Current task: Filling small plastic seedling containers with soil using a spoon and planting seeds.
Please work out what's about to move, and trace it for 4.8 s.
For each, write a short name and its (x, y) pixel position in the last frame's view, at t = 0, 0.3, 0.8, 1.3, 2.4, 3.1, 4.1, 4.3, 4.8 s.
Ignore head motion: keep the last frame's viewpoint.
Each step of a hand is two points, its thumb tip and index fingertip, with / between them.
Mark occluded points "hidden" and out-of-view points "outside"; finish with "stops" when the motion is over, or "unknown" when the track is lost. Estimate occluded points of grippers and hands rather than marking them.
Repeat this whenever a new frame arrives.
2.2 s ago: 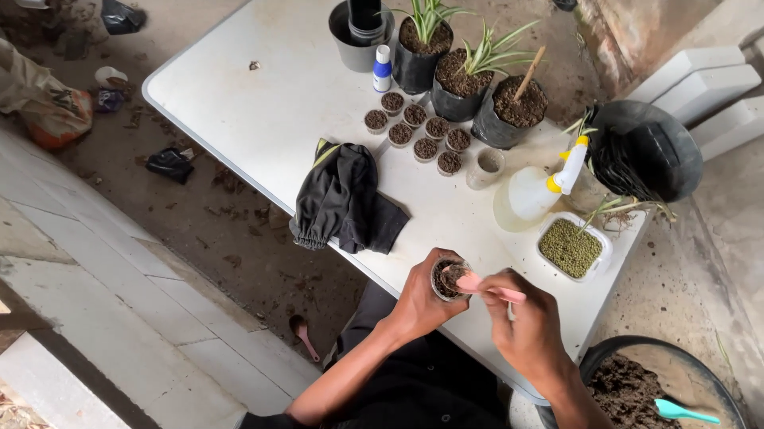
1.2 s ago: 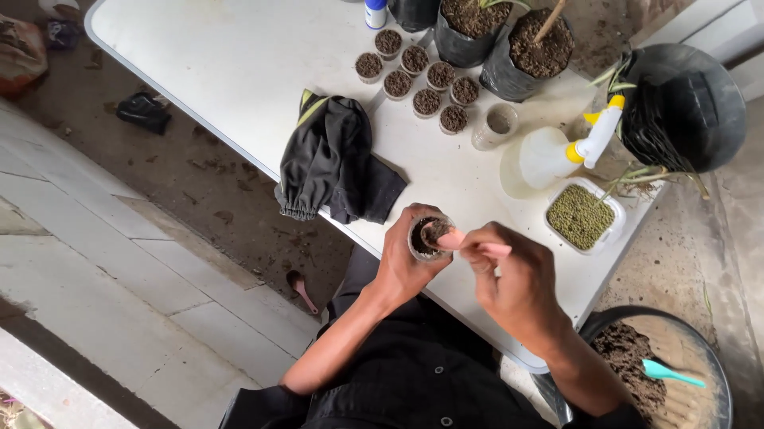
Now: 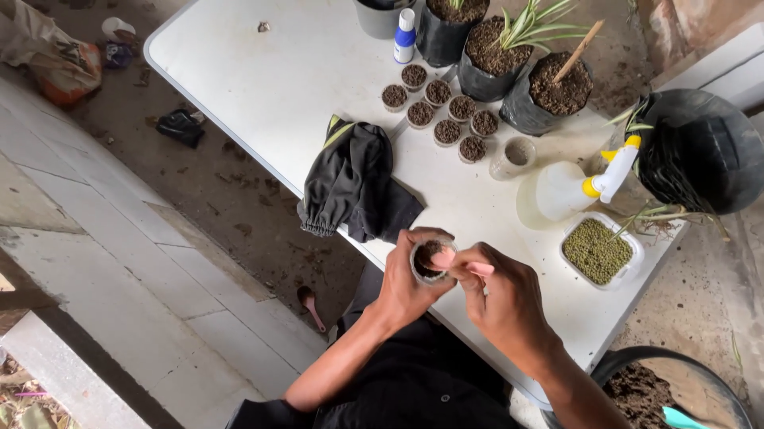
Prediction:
small clear plastic cup with soil: (431, 261) (431, 255) (425, 254) (429, 252) (436, 260) (432, 256) (407, 243) (401, 243) (409, 240)
pink plastic spoon: (461, 262) (464, 264) (469, 266) (467, 265) (472, 270) (465, 263) (440, 249) (432, 247) (442, 237)
left hand: (460, 272)/(437, 240) (459, 265)/(425, 235) (453, 257)/(420, 238) (457, 258)/(421, 235) (450, 272)/(423, 250) (449, 267)/(430, 237) (429, 250)/(401, 217) (433, 249)/(391, 228) (432, 249)/(405, 223)
right hand: (457, 266)/(456, 268) (464, 264)/(463, 273) (471, 262)/(467, 278) (469, 261)/(462, 276) (464, 264)/(459, 281) (462, 256)/(458, 273) (439, 249)/(429, 256) (428, 249)/(418, 251) (446, 234)/(434, 248)

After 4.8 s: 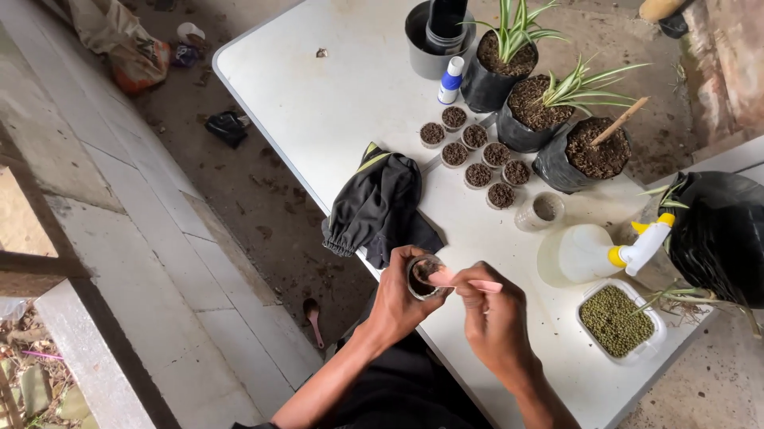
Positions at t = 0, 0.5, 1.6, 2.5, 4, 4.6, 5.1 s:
small clear plastic cup with soil: (426, 276) (423, 279) (407, 280) (424, 318) outside outside outside
pink plastic spoon: (460, 281) (448, 282) (430, 288) (476, 355) outside outside outside
left hand: (447, 290)/(425, 260) (442, 292)/(419, 257) (427, 291)/(411, 254) (458, 332)/(432, 294) outside outside outside
right hand: (465, 279)/(450, 290) (445, 279)/(436, 288) (430, 286)/(417, 289) (476, 349)/(465, 362) outside outside outside

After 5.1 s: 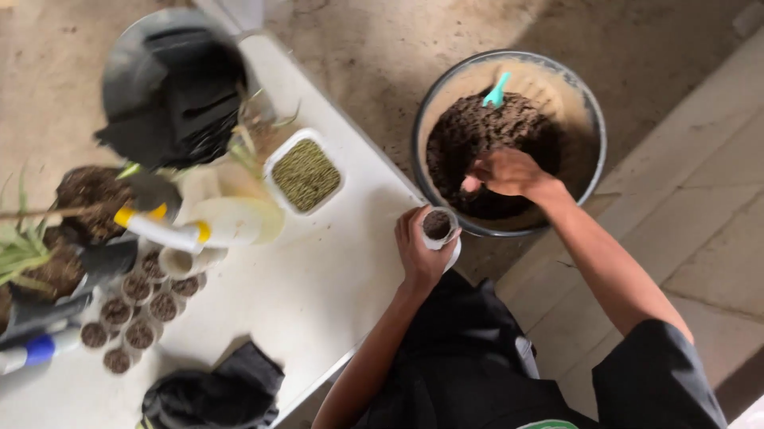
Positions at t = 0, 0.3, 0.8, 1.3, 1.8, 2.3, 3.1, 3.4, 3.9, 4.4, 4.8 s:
small clear plastic cup with soil: (438, 228) (436, 225) (436, 223) (433, 223) (431, 224) (435, 224) (435, 225) (432, 224) (391, 240) (323, 305) (284, 360)
pink plastic spoon: (475, 179) (484, 118) (479, 117) (465, 150) (473, 160) (475, 159) (471, 171) (487, 163) (415, 227) (324, 318) (262, 370)
left hand: (461, 227)/(429, 205) (459, 224)/(427, 203) (458, 221)/(427, 201) (456, 223)/(424, 202) (455, 223)/(422, 203) (457, 224)/(425, 203) (457, 224)/(425, 204) (455, 224)/(422, 205) (412, 238)/(374, 218) (344, 305)/(302, 286) (307, 364)/(258, 342)
right hand: (472, 167)/(476, 173) (478, 122)/(470, 120) (472, 116)/(466, 119) (459, 159)/(457, 159) (468, 166)/(463, 173) (463, 161)/(456, 159) (460, 175)/(451, 176) (477, 159)/(468, 159) (425, 226)/(413, 236) (324, 312)/(316, 324) (253, 365)/(262, 372)

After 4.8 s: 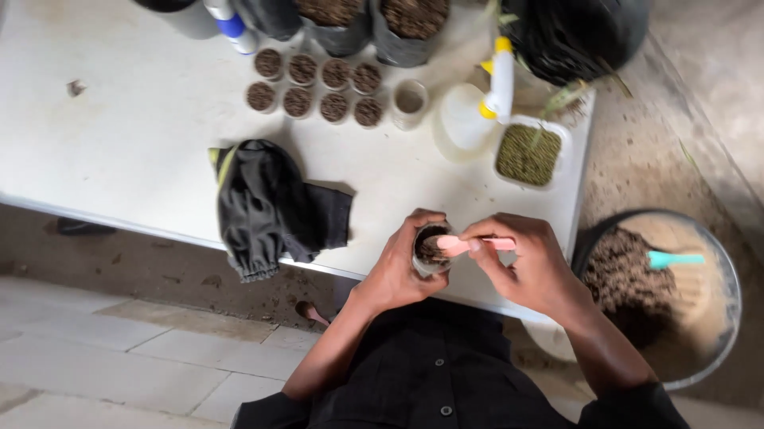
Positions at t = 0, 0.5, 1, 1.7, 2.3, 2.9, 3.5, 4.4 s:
small clear plastic cup with soil: (433, 249) (374, 254) (390, 243) (370, 251) (392, 253) (424, 260) (430, 247) (422, 230)
pink plastic spoon: (470, 244) (394, 250) (439, 237) (403, 274) (424, 264) (470, 280) (470, 273) (464, 250)
left hand: (439, 269)/(440, 219) (399, 267)/(373, 220) (413, 255)/(373, 207) (398, 252)/(358, 221) (422, 244)/(369, 217) (454, 259)/(420, 226) (460, 265)/(420, 214) (443, 226)/(402, 195)
right hand: (473, 235)/(465, 244) (389, 240)/(388, 253) (437, 233)/(432, 233) (395, 288)/(395, 275) (413, 269)/(417, 260) (458, 274)/(468, 290) (456, 282)/(462, 275) (452, 245)/(457, 258)

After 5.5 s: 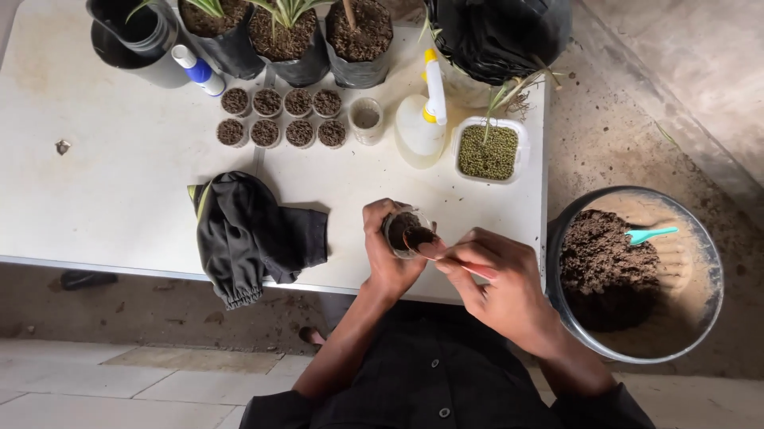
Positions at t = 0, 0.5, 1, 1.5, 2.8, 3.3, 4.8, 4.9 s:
small clear plastic cup with soil: (407, 232) (434, 240) (444, 247) (428, 245) (435, 271) (425, 297) (369, 280) (371, 274)
pink plastic spoon: (456, 260) (516, 250) (526, 246) (521, 255) (489, 304) (475, 319) (389, 285) (407, 273)
left hand: (434, 226)/(395, 210) (460, 236)/(426, 207) (474, 243)/(437, 222) (457, 236)/(416, 231) (472, 281)/(421, 240) (448, 307)/(417, 264) (390, 291)/(357, 240) (391, 286)/(357, 235)
right hand: (440, 251)/(444, 264) (509, 239)/(500, 254) (520, 237)/(505, 250) (520, 245)/(503, 257) (472, 308)/(472, 308) (462, 325)/(469, 335) (384, 282)/(366, 296) (404, 268)/(384, 280)

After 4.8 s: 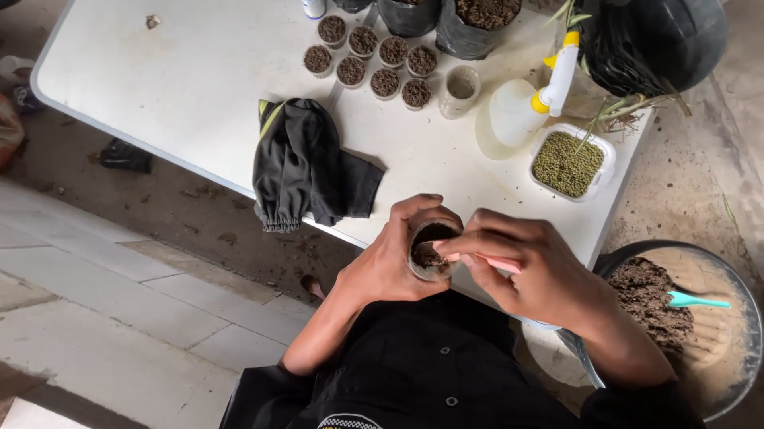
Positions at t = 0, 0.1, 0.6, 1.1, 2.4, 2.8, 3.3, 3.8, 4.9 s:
small clear plastic cup with soil: (434, 247) (437, 242) (539, 234) (595, 268) (587, 273) (603, 274) (575, 252) (463, 197) (424, 197)
pink plastic spoon: (472, 256) (495, 250) (724, 296) (633, 306) (669, 322) (650, 291) (627, 256) (485, 187) (434, 196)
left hand: (448, 264)/(439, 204) (449, 261)/(440, 199) (541, 256)/(547, 209) (589, 283)/(613, 245) (579, 285)/(608, 254) (587, 291)/(635, 247) (565, 273)/(599, 212) (474, 212)/(464, 164) (427, 217)/(419, 176)
right hand: (468, 252)/(442, 259) (494, 244)/(467, 250) (741, 308)/(708, 283) (630, 297)/(627, 294) (673, 308)/(657, 298) (657, 312)/(649, 292) (642, 269)/(630, 273) (502, 191)/(484, 191) (441, 203)/(434, 194)

